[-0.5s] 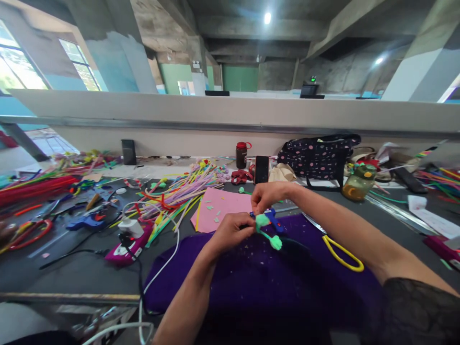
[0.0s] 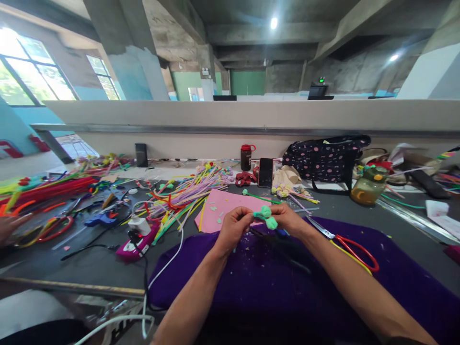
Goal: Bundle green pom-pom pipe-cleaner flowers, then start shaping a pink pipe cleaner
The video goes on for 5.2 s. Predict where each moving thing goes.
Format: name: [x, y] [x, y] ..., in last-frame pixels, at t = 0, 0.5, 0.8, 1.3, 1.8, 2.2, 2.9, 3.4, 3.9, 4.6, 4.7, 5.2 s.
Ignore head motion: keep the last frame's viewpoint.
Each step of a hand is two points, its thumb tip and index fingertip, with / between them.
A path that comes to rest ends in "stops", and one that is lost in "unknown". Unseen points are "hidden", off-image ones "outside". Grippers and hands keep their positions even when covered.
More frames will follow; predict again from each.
bunch of green pom-pom pipe-cleaner flowers: [264, 218] [260, 202] [273, 201] [270, 210] [270, 213] [270, 209] [269, 208] [268, 208] [265, 209] [268, 208] stops
left hand: [255, 215]/[254, 218] [260, 207]/[259, 208] [271, 206]/[270, 206] [271, 211]/[270, 208] [271, 215]/[270, 220] [273, 216]/[271, 217] [270, 215]/[267, 211] [270, 215]/[268, 213] [270, 213]/[267, 211] [270, 214]/[270, 210] [271, 215]/[271, 211] [266, 213]/[265, 212]
right hand: [263, 220]/[261, 221] [263, 209]/[263, 207] [274, 203]/[275, 208] [272, 208]/[272, 211] [272, 209]/[272, 214] [273, 208]/[274, 213] [273, 214]/[270, 215] [272, 214]/[270, 216] [272, 213]/[270, 216] [275, 210]/[273, 213] [275, 211]/[273, 213] [274, 212]/[269, 213]

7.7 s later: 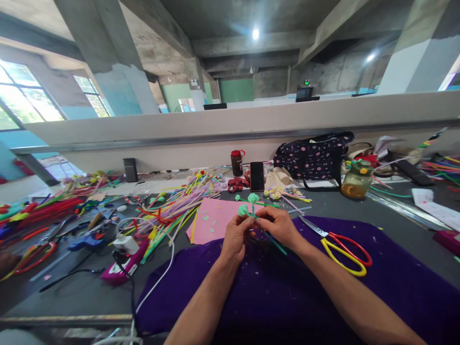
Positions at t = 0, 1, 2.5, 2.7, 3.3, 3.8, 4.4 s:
right hand: [258, 220]/[255, 219] [256, 226]/[250, 225] [251, 230]/[253, 234] [251, 230]/[255, 235] [254, 222]/[258, 230] [255, 228]/[261, 233] [258, 225]/[260, 231]

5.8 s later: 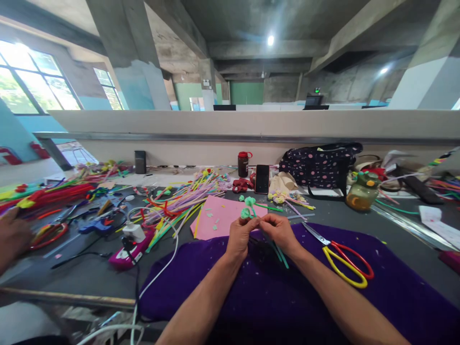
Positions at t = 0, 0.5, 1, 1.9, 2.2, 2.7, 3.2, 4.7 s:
bunch of green pom-pom pipe-cleaner flowers: [252, 214] [258, 218] [259, 218] [260, 214] [259, 216] [258, 215] [257, 215] [261, 221]
right hand: [260, 223]/[261, 228] [260, 222]/[259, 223] [261, 221]/[261, 223] [263, 218]/[262, 219] [261, 221]/[259, 221] [261, 222]/[260, 223] [265, 219]/[263, 220] [271, 210]/[264, 214]

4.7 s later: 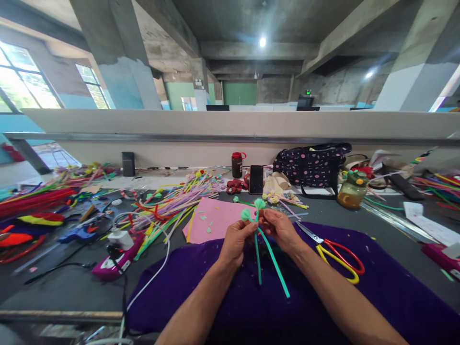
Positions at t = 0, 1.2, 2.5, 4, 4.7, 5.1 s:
bunch of green pom-pom pipe-cleaner flowers: [256, 223] [235, 214] [225, 218] [238, 212] [236, 214] [226, 210]
single green pom-pom pipe-cleaner flower: [249, 204] [249, 204] [244, 192] [247, 216] [251, 215] [249, 204]
left hand: [256, 224]/[254, 230] [238, 213]/[236, 218] [227, 217]/[228, 219] [245, 218]/[244, 217] [240, 215]/[240, 215] [229, 212]/[229, 211]
right hand: [266, 212]/[258, 215] [264, 210]/[259, 213] [253, 195]/[253, 196] [248, 222]/[249, 225] [252, 219]/[253, 221] [255, 201]/[255, 200]

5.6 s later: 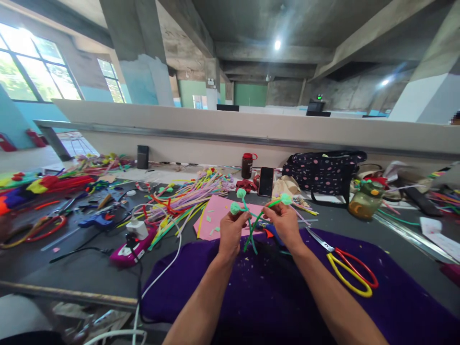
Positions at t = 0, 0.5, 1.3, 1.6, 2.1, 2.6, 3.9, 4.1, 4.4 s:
single green pom-pom pipe-cleaner flower: [264, 209] [276, 204] [258, 218] stops
right hand: [265, 210]/[265, 210] [282, 201]/[282, 202] [257, 220]/[257, 219] [256, 219]/[254, 218] [256, 218]/[258, 221] [256, 220]/[258, 222] [256, 221]/[256, 225] stops

